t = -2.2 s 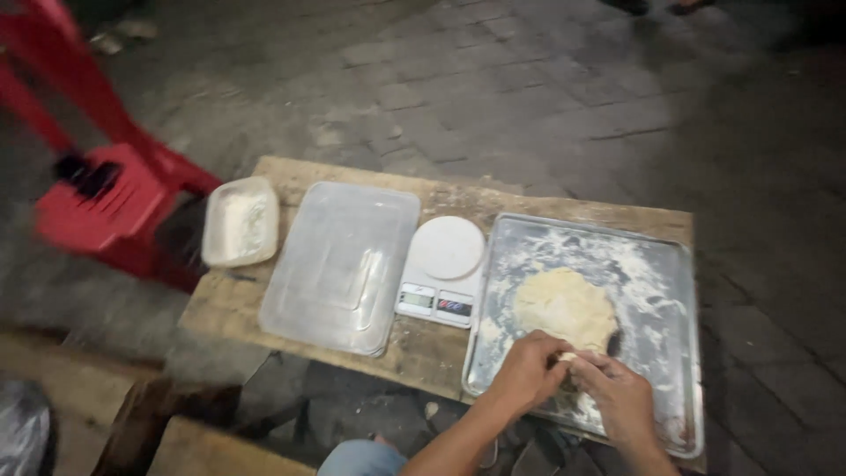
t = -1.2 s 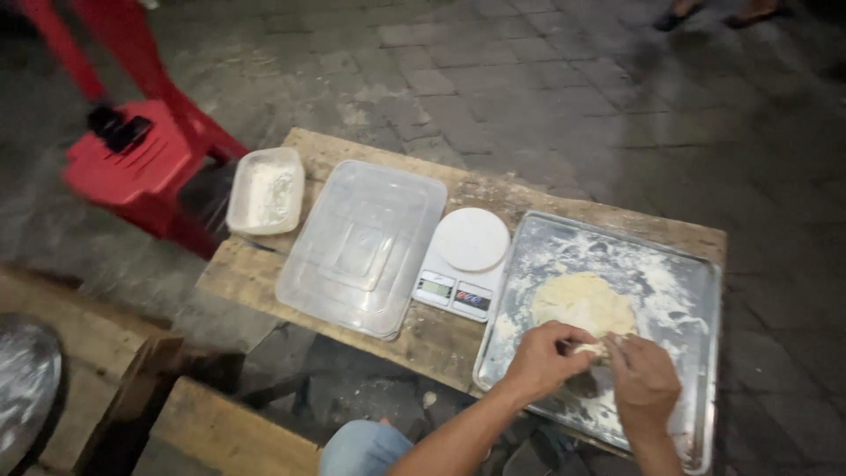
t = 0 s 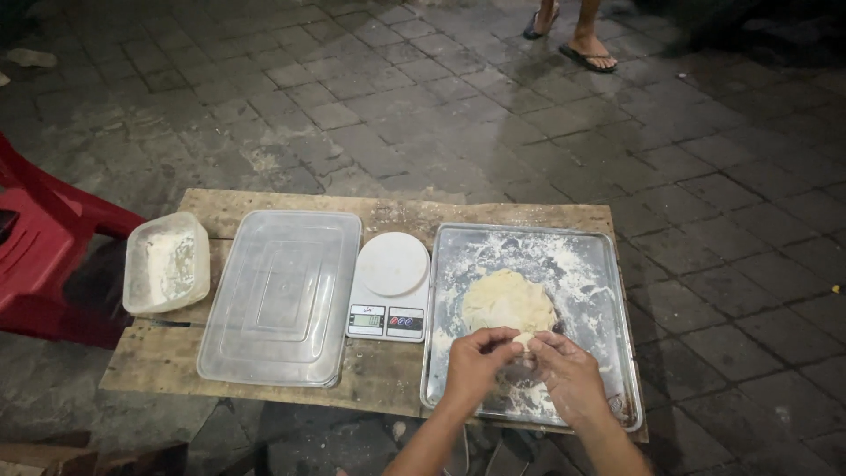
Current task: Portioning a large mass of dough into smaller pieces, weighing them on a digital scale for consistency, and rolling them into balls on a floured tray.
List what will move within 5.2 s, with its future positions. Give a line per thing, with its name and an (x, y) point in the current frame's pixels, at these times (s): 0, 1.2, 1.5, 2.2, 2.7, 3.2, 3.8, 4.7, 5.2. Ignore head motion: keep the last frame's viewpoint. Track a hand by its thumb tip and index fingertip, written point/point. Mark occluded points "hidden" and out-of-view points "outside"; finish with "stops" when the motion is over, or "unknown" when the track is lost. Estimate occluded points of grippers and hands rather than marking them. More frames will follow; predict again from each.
left hand: (519, 346)/(518, 333) (510, 340)/(509, 328) (514, 342)/(516, 338) (494, 332)/(526, 325) (463, 314)/(520, 302) (443, 346)/(466, 298) (509, 352)/(548, 335) (518, 344)/(540, 330) (502, 430)/(496, 357)
right hand: (534, 345)/(536, 339) (516, 356)/(521, 339) (531, 351)/(532, 344) (520, 339)/(512, 306) (480, 379)/(486, 312) (478, 362)/(477, 305) (461, 412)/(447, 352) (520, 385)/(532, 325) (520, 384)/(518, 330)

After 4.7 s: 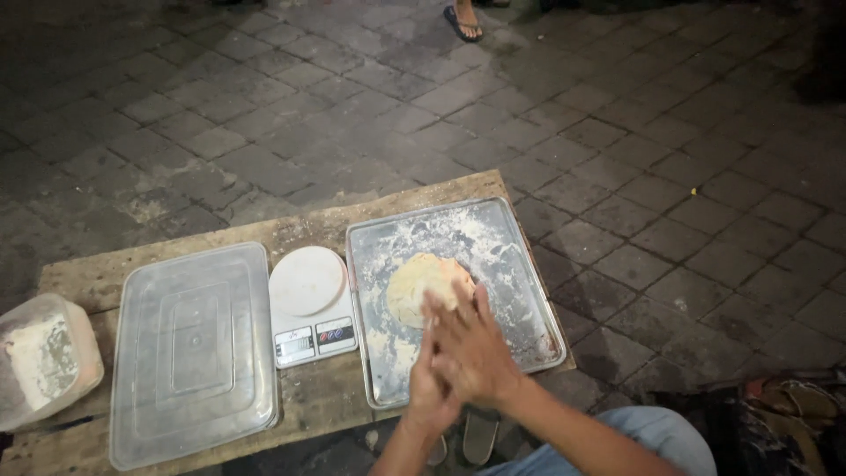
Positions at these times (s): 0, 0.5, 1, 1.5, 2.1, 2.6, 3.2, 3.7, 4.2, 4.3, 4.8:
small dough piece: hidden hidden (442, 346) (305, 327) (238, 415) (259, 417) stops
left hand: (430, 323)/(451, 303) (427, 408)/(408, 342) (454, 340)/(452, 330) (321, 328)/(313, 316) (245, 420)/(240, 403) (259, 422)/(258, 410) (264, 420)/(259, 407) (294, 398)/(275, 369) (457, 388)/(456, 363) (456, 387)/(458, 371) (457, 384)/(456, 374)
right hand: (430, 362)/(426, 303) (436, 360)/(422, 310) (463, 355)/(463, 310) (481, 319)/(479, 304) (478, 318)/(474, 298) (477, 320)/(472, 301) (479, 318)/(475, 299) (492, 308)/(496, 296) (457, 329)/(465, 307) (462, 327)/(466, 312) (464, 331)/(471, 312)

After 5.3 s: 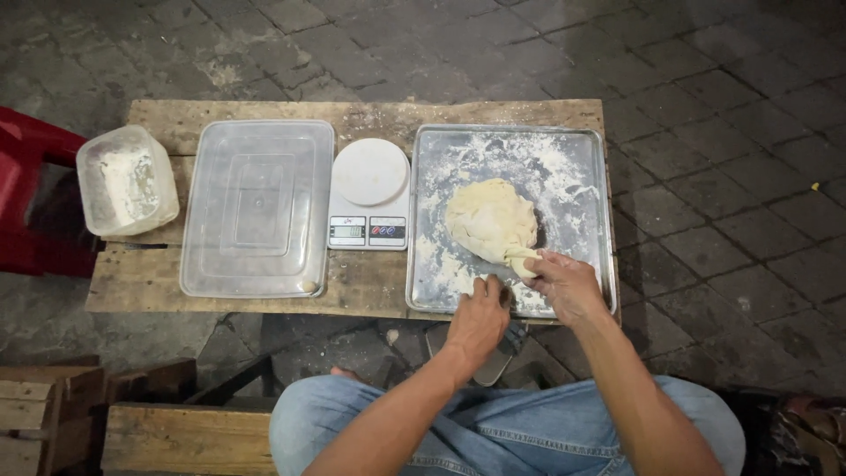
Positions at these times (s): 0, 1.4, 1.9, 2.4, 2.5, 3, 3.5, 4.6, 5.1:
small dough piece: (525, 263) (502, 258) (451, 222) (379, 178) (374, 177) (372, 178) (372, 178) (377, 179) (485, 247)
left hand: (494, 310)/(493, 300) (501, 259)/(496, 249) (449, 227)/(448, 220) (373, 170)/(370, 167) (363, 168)/(358, 157) (440, 261)/(436, 266) (481, 312)/(471, 310) (376, 180)/(368, 173) (479, 252)/(477, 243)
right hand: (525, 263)/(536, 253) (505, 274)/(515, 249) (518, 258)/(523, 239) (525, 249)/(528, 236) (528, 247)/(531, 234) (555, 238)/(558, 234) (544, 237)/(551, 240) (540, 239)/(545, 238) (487, 260)/(498, 240)

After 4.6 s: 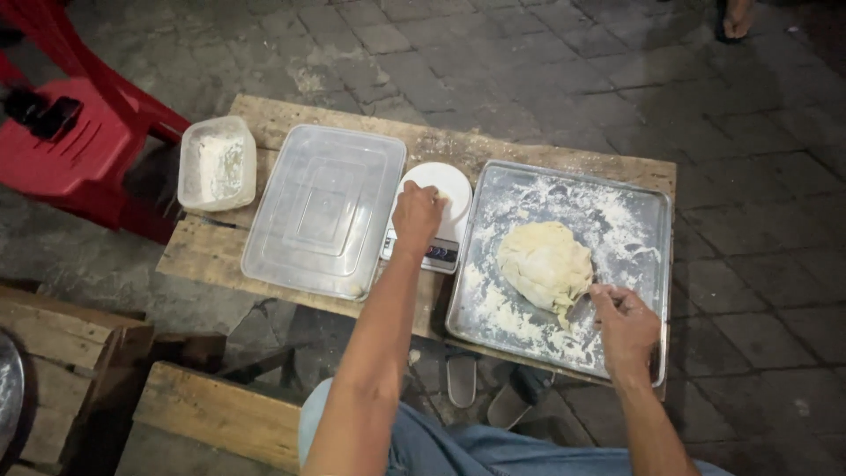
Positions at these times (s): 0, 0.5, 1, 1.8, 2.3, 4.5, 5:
small dough piece: (440, 201) (538, 286) (552, 297) (540, 285) (557, 289) hidden hidden
left hand: (441, 201)/(434, 193) (535, 290)/(535, 280) (545, 288)/(544, 286) (537, 277)/(548, 281) (552, 280)/(550, 282) (543, 264)/(588, 273) (534, 290)/(565, 264)
right hand: (596, 290)/(600, 289) (541, 299)/(553, 282) (558, 304)/(561, 297) (539, 305)/(544, 284) (563, 297)/(566, 287) (579, 304)/(555, 278) (521, 319)/(530, 268)

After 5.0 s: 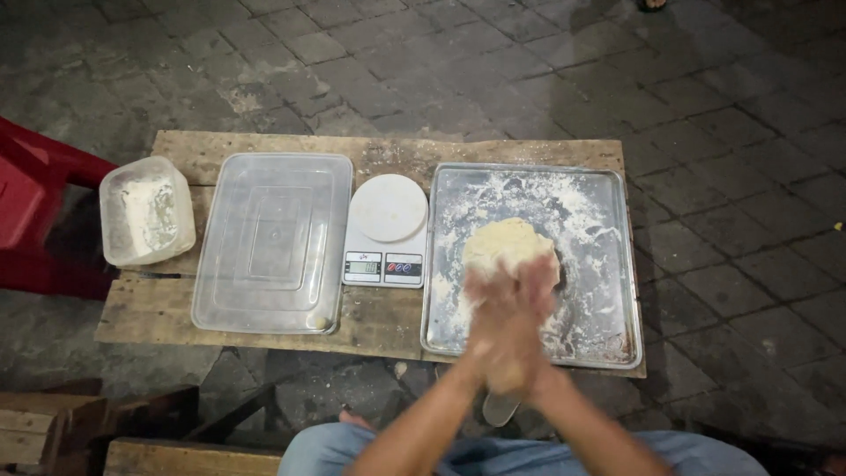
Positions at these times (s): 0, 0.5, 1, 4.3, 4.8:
left hand: (496, 297)/(524, 264) (527, 277)/(553, 289) (502, 267)/(542, 264) (504, 287)/(513, 247) (510, 250)/(539, 255)
right hand: (486, 333)/(486, 278) (513, 296)/(519, 240) (496, 299)/(499, 253) (482, 305)/(487, 254) (491, 292)/(498, 257)

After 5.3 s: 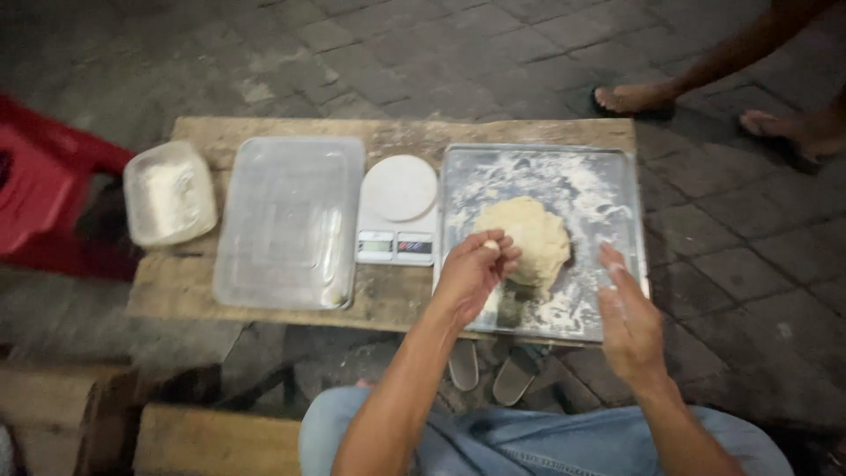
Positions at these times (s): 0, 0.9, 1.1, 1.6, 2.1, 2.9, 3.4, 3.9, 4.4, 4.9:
small dough piece: (492, 247) (318, 292) (323, 295) stops
small dough piece: hidden hidden hidden hidden hidden hidden hidden (549, 281) (562, 284) (580, 289)
left hand: (500, 247)/(502, 232) (307, 296)/(321, 288) (315, 300)/(327, 294) (306, 304)/(328, 291) (313, 309)/(338, 296) (348, 285)/(341, 252) (509, 319)/(509, 301) (506, 320)/(507, 300) (504, 325)/(501, 306) (504, 326)/(501, 317)
right hand: (600, 289)/(605, 260) (590, 259)/(582, 247) (588, 258)/(581, 249) (592, 261)/(588, 248) (592, 261)/(585, 249) (584, 263)/(592, 252) (535, 290)/(566, 275) (538, 284)/(562, 272) (548, 286)/(559, 275) (573, 292)/(578, 280)

